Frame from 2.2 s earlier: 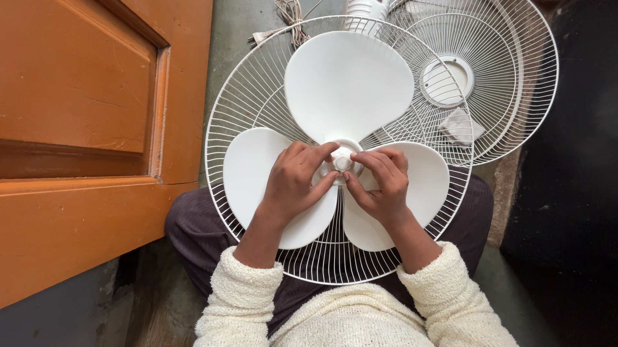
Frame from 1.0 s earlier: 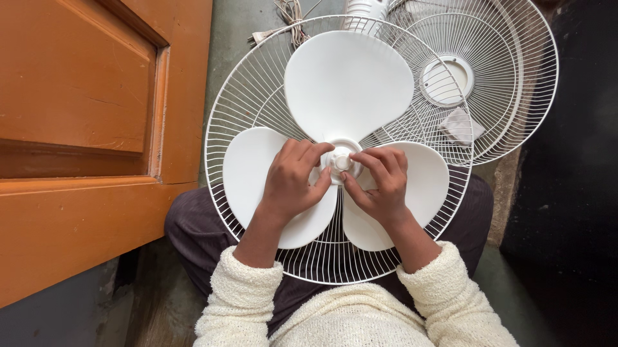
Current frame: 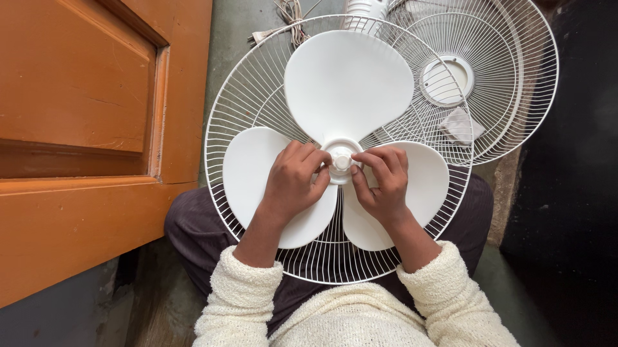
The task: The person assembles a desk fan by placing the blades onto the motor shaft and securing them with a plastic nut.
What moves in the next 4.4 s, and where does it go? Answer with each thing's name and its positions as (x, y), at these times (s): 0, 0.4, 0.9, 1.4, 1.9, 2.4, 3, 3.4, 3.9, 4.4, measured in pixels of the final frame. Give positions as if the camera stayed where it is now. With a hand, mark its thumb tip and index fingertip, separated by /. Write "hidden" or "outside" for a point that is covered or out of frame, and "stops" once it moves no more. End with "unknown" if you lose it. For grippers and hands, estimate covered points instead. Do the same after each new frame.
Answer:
left hand: (327, 169)/(326, 164) (328, 169)/(339, 145) (330, 170)/(335, 152) (329, 171)/(336, 151) (329, 171)/(336, 154) (327, 170)/(333, 157) (328, 170)/(330, 162) (329, 168)/(330, 157) (329, 167)/(330, 157) (336, 176)/(335, 177)
right hand: (352, 165)/(356, 156) (342, 172)/(356, 156) (348, 171)/(356, 156) (340, 171)/(356, 156) stops

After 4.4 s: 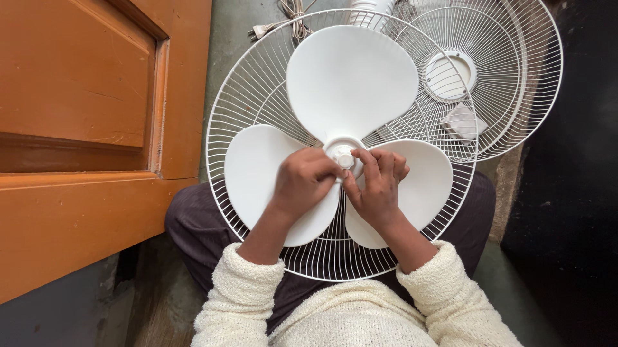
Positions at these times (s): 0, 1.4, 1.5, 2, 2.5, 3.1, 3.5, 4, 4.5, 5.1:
left hand: (338, 171)/(337, 173) (332, 173)/(331, 159) (332, 173)/(332, 161) (329, 162)/(312, 131) (324, 160)/(314, 128) (329, 163)/(319, 136) (327, 163)/(319, 140) (326, 158)/(316, 139) (322, 153)/(315, 141) (325, 157)/(317, 144)
right hand: (344, 171)/(355, 152) (348, 170)/(350, 148) (348, 169)/(350, 148) (338, 174)/(353, 147) (337, 171)/(350, 148) (337, 171)/(349, 151) (338, 175)/(347, 152) (332, 171)/(343, 146) (331, 160)/(346, 141) (332, 161)/(345, 143)

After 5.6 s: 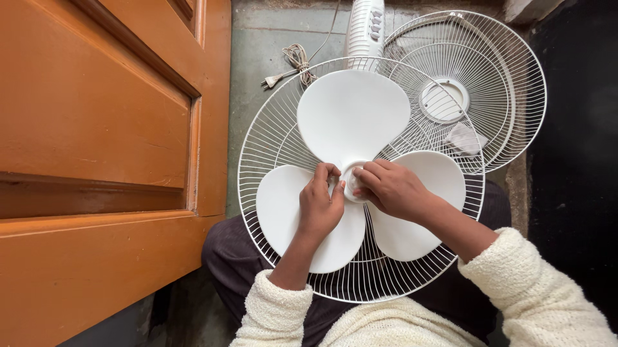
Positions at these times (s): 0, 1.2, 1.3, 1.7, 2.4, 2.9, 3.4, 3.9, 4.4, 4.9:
right hand: (355, 193)/(355, 173) (346, 190)/(374, 181) (348, 189)/(373, 180) (348, 193)/(374, 185) (354, 199)/(378, 188) (354, 197)/(377, 182) (349, 184)/(374, 184) (349, 191)/(379, 186) stops

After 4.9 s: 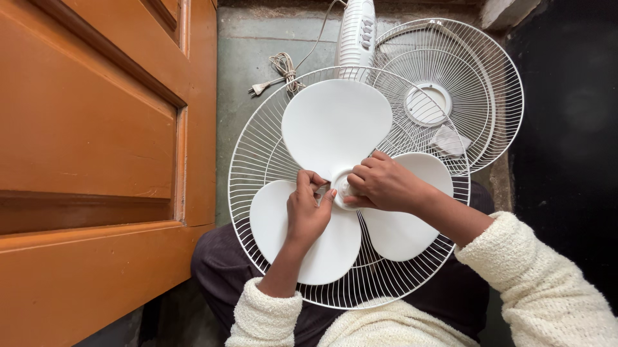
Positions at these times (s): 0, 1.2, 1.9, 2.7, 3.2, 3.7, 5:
white plastic blade nut: (349, 189) (343, 184) (342, 181) (347, 182) (355, 189) (362, 195) (369, 186)
white three-blade fan rotor: (346, 182) (341, 178) (340, 174) (344, 175) (353, 182) (360, 187) (366, 179)
left hand: (334, 190)/(318, 181) (328, 181)/(319, 178) (332, 177)/(319, 173) (340, 184)/(324, 175) (342, 186)/(320, 163) (353, 191)/(342, 180) (368, 182)/(365, 181)
right hand: (344, 204)/(367, 189) (334, 175)/(349, 173) (332, 174)/(358, 180) (340, 179)/(363, 180) (363, 179)/(371, 180) (391, 155)/(402, 144) (398, 156)/(411, 169)

